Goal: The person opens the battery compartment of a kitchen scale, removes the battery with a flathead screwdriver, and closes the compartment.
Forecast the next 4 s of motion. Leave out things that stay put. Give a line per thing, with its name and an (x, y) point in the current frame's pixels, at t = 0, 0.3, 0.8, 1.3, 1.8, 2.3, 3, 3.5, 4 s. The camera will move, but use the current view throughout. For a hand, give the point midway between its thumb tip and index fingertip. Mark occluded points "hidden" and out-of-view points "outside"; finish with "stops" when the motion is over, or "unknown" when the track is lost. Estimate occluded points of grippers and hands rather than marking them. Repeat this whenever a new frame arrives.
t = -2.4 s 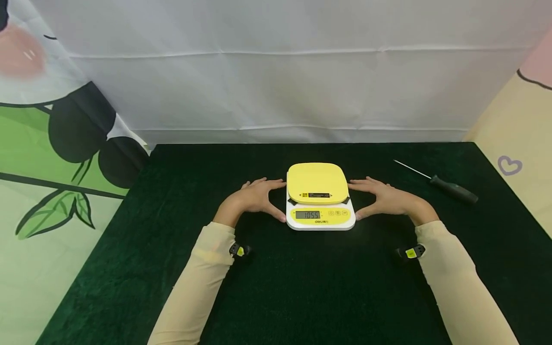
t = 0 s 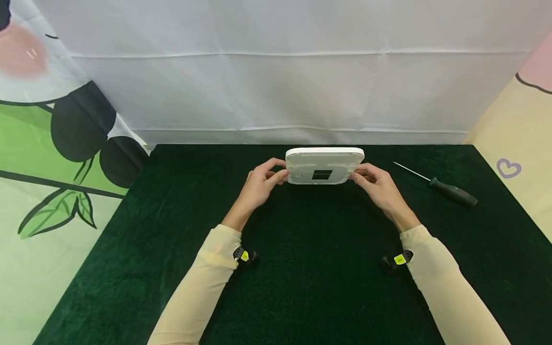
yellow and white kitchen scale: (323, 166) (323, 163) (322, 162) (319, 165) (319, 175) (319, 187) (320, 192) stops
white battery cover: hidden hidden (301, 175) (300, 179) (303, 185) (304, 193) stops
left hand: (280, 169) (280, 167) (280, 168) (281, 170) (281, 177) (282, 188) (283, 191) (280, 173) (284, 160)
right hand: (342, 172) (342, 171) (343, 171) (342, 173) (342, 181) (342, 191) (341, 195) (346, 199) (344, 212)

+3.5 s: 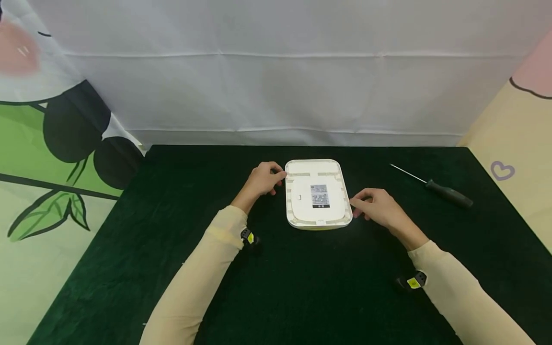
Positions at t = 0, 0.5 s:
left hand: (277, 174) (282, 162)
right hand: (343, 201) (342, 214)

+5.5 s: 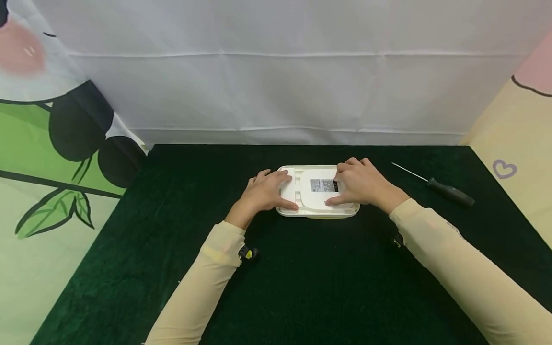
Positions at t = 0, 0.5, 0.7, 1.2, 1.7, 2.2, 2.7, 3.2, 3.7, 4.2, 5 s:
white battery cover: (326, 199) (326, 197) (326, 197) (324, 187) (324, 186) (326, 185) (332, 187) (348, 188) (385, 185) (390, 190) (392, 191)
right hand: (323, 192) (323, 191) (324, 191) (325, 187) (321, 187) (323, 186) (333, 188) (351, 187) (387, 189) (392, 196) (425, 178)

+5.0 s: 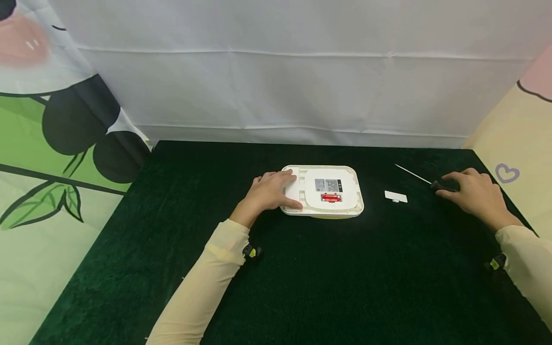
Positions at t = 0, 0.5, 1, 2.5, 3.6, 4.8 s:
dark-handled flathead screwdriver: (442, 188) (442, 188) (433, 174) (373, 165) (393, 177) (393, 180)
right hand: (430, 184) (431, 190) (423, 176) (376, 164) (385, 177) (384, 176)

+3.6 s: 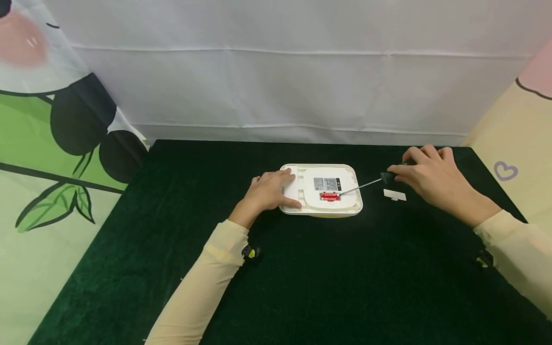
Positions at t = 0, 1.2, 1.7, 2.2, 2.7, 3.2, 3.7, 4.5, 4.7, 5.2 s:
dark-handled flathead screwdriver: (392, 176) (392, 176) (395, 187) (394, 181) (384, 175) (377, 170) (393, 187) (384, 173) (384, 172) (392, 193)
right hand: (384, 176) (383, 174) (388, 187) (387, 181) (378, 175) (377, 170) (386, 187) (379, 173) (380, 173) (385, 193)

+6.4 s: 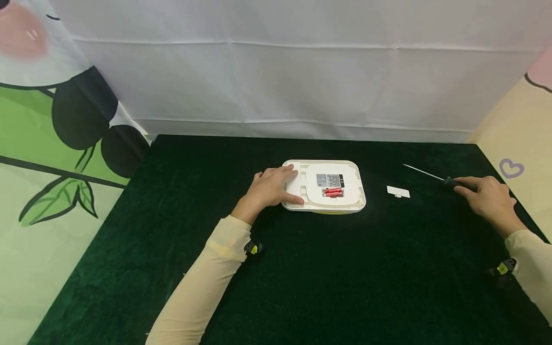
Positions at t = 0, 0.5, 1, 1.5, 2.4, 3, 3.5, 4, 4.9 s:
red battery: (334, 191) (334, 191) (334, 191) (334, 191) (335, 190) (348, 182) (397, 176) (428, 187) (426, 189)
right hand: (444, 183) (445, 185) (385, 171) (339, 186) (334, 191) (349, 183) (398, 178) (426, 190) (415, 187)

